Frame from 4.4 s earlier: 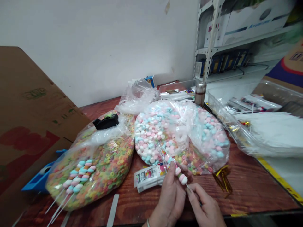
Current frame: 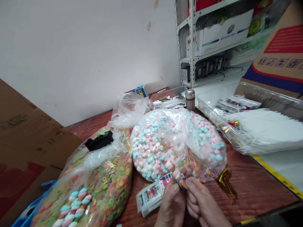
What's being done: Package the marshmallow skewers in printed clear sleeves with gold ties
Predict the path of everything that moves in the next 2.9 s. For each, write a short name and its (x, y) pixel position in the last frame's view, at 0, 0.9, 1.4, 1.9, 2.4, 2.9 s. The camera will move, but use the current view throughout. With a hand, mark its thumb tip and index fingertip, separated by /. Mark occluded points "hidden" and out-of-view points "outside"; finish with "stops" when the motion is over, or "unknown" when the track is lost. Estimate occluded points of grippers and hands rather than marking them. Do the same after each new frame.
marshmallow skewer: (179, 178) (185, 182) (185, 178) (187, 174) (186, 173) (183, 172)
printed clear sleeve: (177, 176) (182, 176) (183, 172) (185, 169) (185, 168) (183, 168)
gold twist tie: hidden hidden hidden (229, 177) (226, 177) (225, 195)
left hand: (179, 183)/(184, 174) (188, 184)/(189, 182) (191, 186)/(190, 184) (189, 183)/(191, 186) (189, 182)/(190, 185) (185, 181)/(188, 187)
right hand: (186, 180)/(187, 190) (207, 200)/(207, 207) (233, 182)/(232, 185) (235, 176)/(233, 179) (231, 177)/(229, 179) (232, 199)/(235, 206)

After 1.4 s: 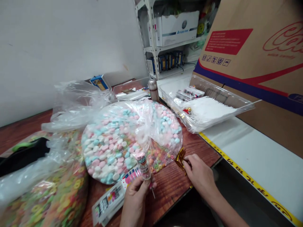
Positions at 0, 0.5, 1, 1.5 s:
gold twist tie: hidden (182, 159) (180, 160) (180, 175)
right hand: (186, 162)/(185, 164) (185, 157)/(185, 159) (183, 159)/(182, 161) (185, 176)/(187, 181)

